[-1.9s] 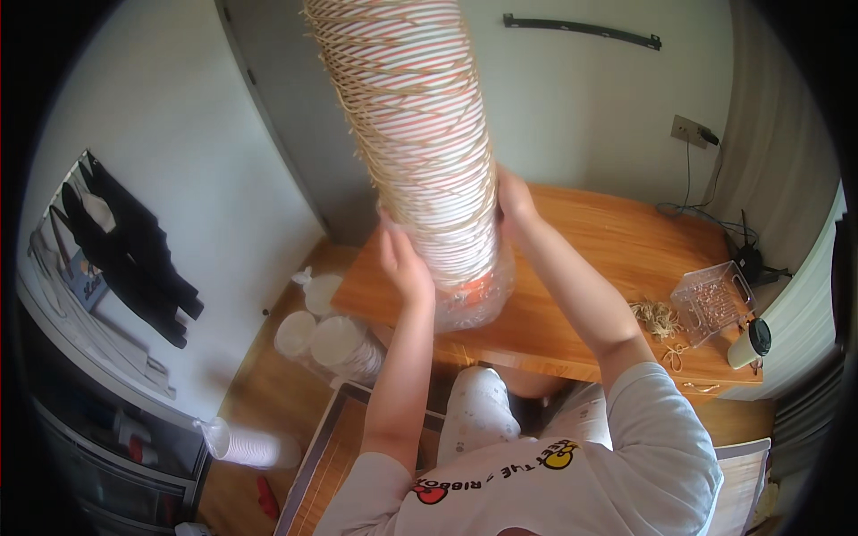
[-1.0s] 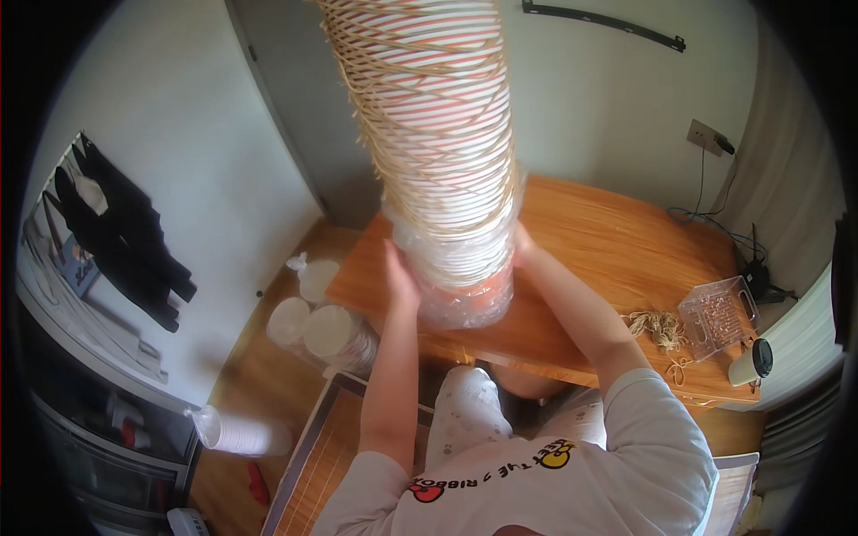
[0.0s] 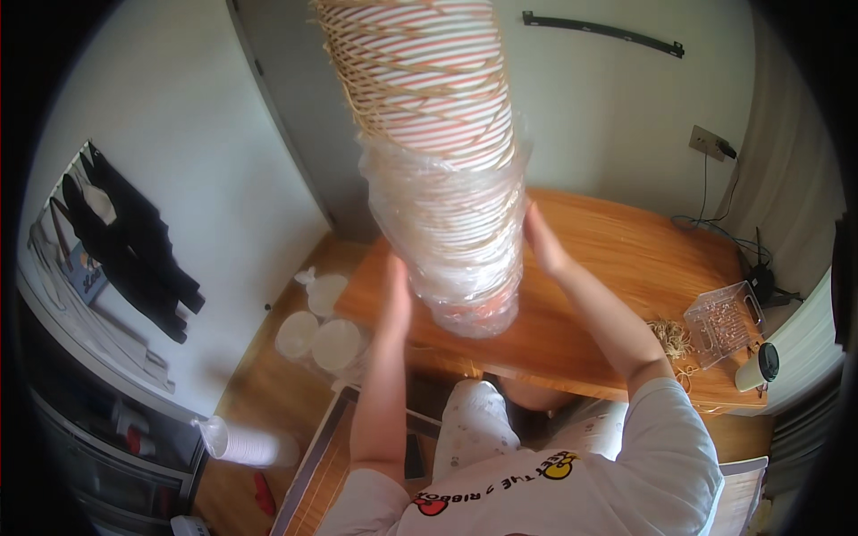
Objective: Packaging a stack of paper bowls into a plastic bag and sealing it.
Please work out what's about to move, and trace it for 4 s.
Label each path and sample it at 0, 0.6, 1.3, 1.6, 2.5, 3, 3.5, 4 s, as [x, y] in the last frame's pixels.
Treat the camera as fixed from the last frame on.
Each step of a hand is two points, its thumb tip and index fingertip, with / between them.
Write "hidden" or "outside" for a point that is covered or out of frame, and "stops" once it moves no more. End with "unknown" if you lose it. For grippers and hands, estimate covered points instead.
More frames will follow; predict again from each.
stack of paper bowls: [440, 161] [439, 148] [452, 170] [457, 180] [452, 186] [451, 190] [434, 151] [464, 251]
clear plastic bag: [449, 228] [439, 148] [449, 169] [454, 179] [447, 180] [448, 182] [423, 133] [458, 227]
left hand: [374, 236]/[378, 220] [352, 125]/[374, 116] [417, 258]/[432, 250] [401, 230]/[416, 218] [407, 266]/[420, 251] [384, 253]/[406, 239] [395, 237]/[423, 227] [406, 326]/[440, 301]
right hand: [531, 198]/[507, 184] [513, 36]/[472, 48] [523, 232]/[498, 231] [536, 200]/[507, 193] [526, 218]/[492, 218] [535, 228]/[503, 227] [521, 217]/[503, 201] [574, 311]/[541, 288]

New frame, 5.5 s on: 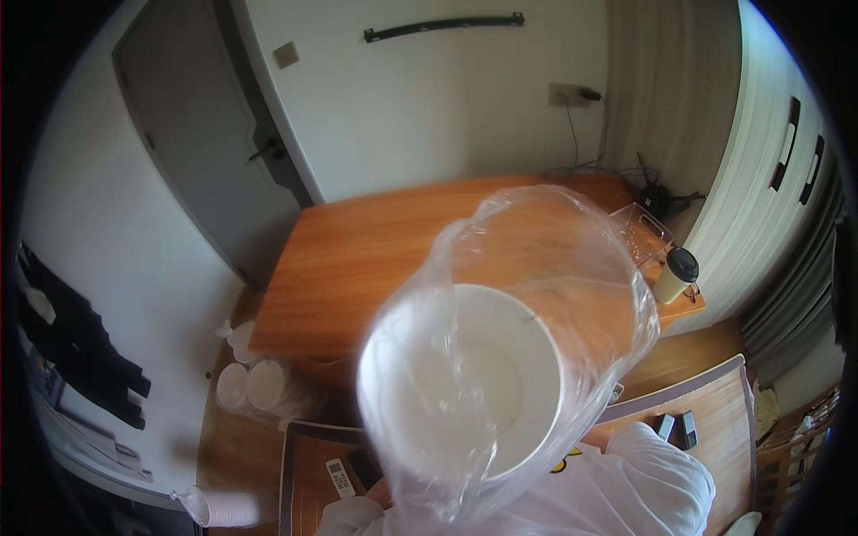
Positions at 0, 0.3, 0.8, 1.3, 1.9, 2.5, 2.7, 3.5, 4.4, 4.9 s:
stack of paper bowls: [463, 382] [406, 422] [406, 415] [419, 379] [419, 379] [455, 371] [464, 366] [447, 387] [430, 354] [441, 366]
clear plastic bag: [503, 335] [426, 360] [447, 346] [378, 252] [363, 263] [417, 245] [370, 251] [392, 238] [418, 267] [424, 257]
left hand: [376, 344]/[389, 314] [354, 349]/[372, 313] [350, 425]/[365, 381] [338, 261]/[326, 204] [380, 122]/[356, 66] [427, 489]/[409, 274] [471, 441]/[440, 301] [412, 231]/[417, 231] [328, 67]/[383, 53] [427, 363]/[452, 233]
right hand: [537, 400]/[536, 378] [524, 387]/[521, 362] [505, 447]/[431, 321] [443, 127]/[391, 138] [339, 268]/[312, 182] [407, 113]/[368, 99] [319, 229]/[283, 170] [495, 417]/[374, 358] [347, 142]/[377, 192] [315, 163]/[333, 196]

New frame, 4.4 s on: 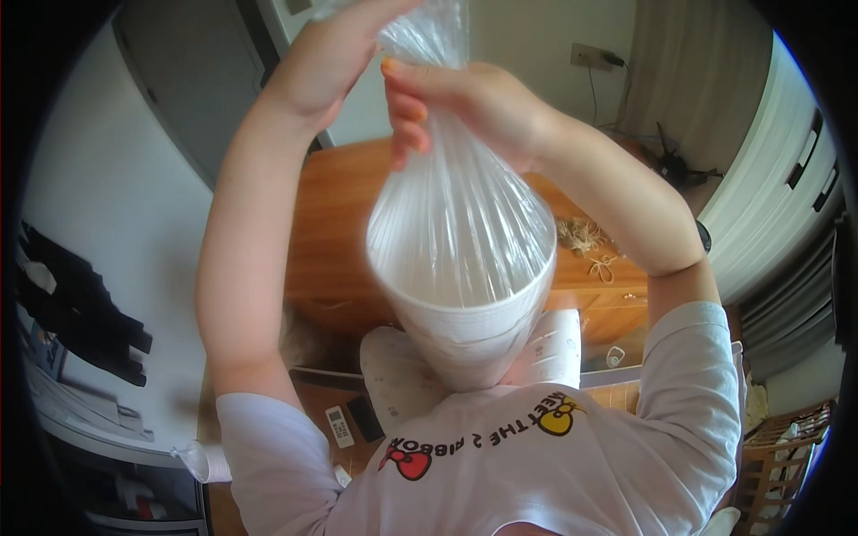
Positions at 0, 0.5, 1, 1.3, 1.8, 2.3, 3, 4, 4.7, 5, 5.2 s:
stack of paper bowls: [463, 288] [478, 299] [486, 297] [482, 297] [462, 313] [447, 321] [426, 337] [416, 304] stops
clear plastic bag: [456, 194] [471, 178] [464, 176] [472, 175] [462, 237] [471, 226] [460, 302] [431, 266] [416, 284] [400, 280] [403, 279]
left hand: outside [473, 291]/[486, 167] [513, 223]/[556, 174] [512, 199]/[537, 250] [468, 324]/[513, 276] [497, 266]/[539, 222] [455, 290]/[490, 242] [397, 333]/[393, 321] [439, 386]/[454, 380] [431, 383]/[447, 381] [452, 398]/[467, 389]
right hand: [387, 61]/[416, 114] [366, 64]/[375, 108] [260, 79]/[331, 102] outside/[307, 28] [542, 58]/[546, 113] [507, 414]/[540, 326] [465, 259]/[449, 230] [469, 256]/[441, 195] [409, 223]/[388, 214] [422, 208]/[388, 196] [412, 217]/[382, 197]

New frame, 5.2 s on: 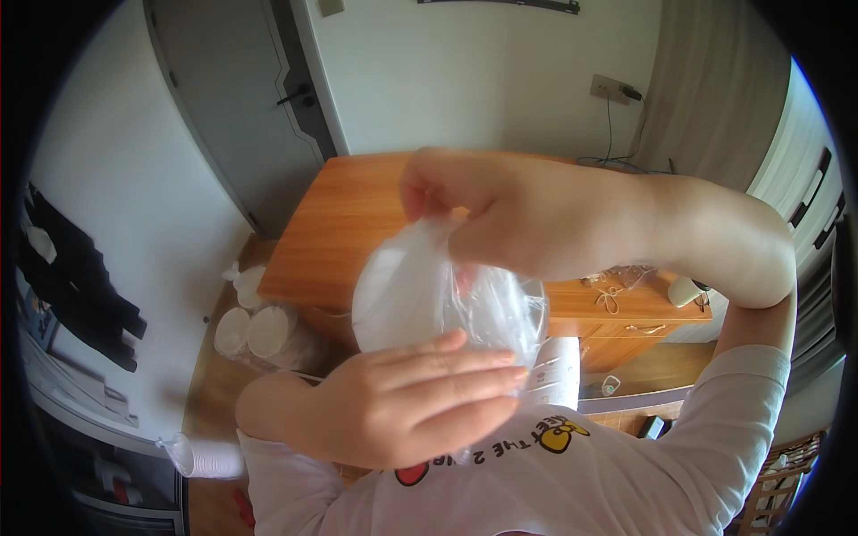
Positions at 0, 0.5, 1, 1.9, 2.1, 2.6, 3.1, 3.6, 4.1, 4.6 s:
clear plastic bag: [449, 297] [470, 298] [451, 296] [441, 271] [430, 277] [494, 306] [533, 346] [498, 249] [500, 282] [469, 267]
left hand: [483, 410]/[499, 402] [466, 379]/[477, 366] [384, 287]/[401, 268] [445, 304]/[420, 297] [418, 316]/[392, 315] [476, 343]/[495, 337] [516, 324]/[533, 308] [542, 319]/[564, 306] [470, 260]/[470, 234] [463, 225]/[465, 204]
right hand: [464, 241]/[432, 218] [516, 257]/[465, 235] [508, 264]/[456, 229] [465, 291]/[428, 241] [476, 283]/[442, 237] [539, 288]/[508, 239] [573, 292]/[552, 263] [661, 269]/[654, 259] [561, 235]/[572, 223] [532, 266]/[543, 263]

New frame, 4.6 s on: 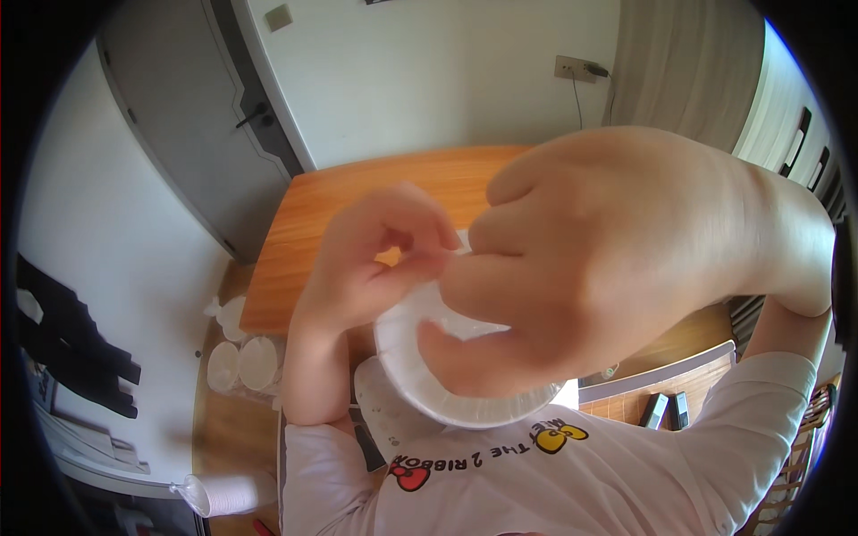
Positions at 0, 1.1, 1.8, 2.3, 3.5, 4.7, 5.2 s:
clear plastic bag: [456, 308] [481, 305] [451, 285] [486, 288] [470, 313] [464, 332] [475, 315]
left hand: [444, 255]/[444, 234] [437, 331]/[461, 295] [447, 269]/[434, 251] [483, 283]/[503, 232] [442, 334]/[453, 289] [432, 388]/[481, 358] [452, 366]/[476, 338]
right hand: [523, 306]/[536, 309] [534, 272]/[489, 237] [523, 288]/[518, 294] [549, 275]/[544, 287] [516, 283]/[515, 271] [509, 313]/[509, 315] [518, 338]/[516, 331]

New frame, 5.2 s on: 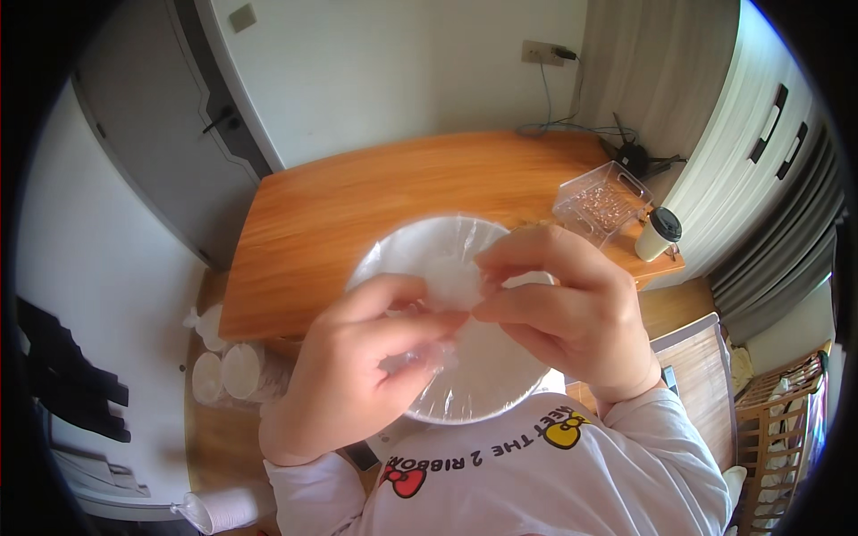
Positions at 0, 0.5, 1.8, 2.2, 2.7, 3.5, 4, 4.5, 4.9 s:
clear plastic bag: [453, 297] [459, 290] [462, 301] [470, 301] [469, 304] [450, 299] [439, 299] [472, 296] [505, 308]
left hand: [436, 350]/[456, 320] [433, 351]/[460, 312] [435, 363]/[468, 324] [445, 354]/[472, 321] [440, 356]/[478, 326] [432, 343]/[462, 318] [412, 340]/[437, 299] [434, 351]/[471, 314] [466, 367]/[501, 334]
right hand: [497, 316]/[494, 309] [513, 306]/[498, 290] [500, 307]/[485, 300] [499, 313]/[480, 295] [505, 302]/[495, 287] [498, 309]/[481, 294] [493, 311]/[481, 299] [517, 302]/[501, 290] [540, 311]/[524, 291]

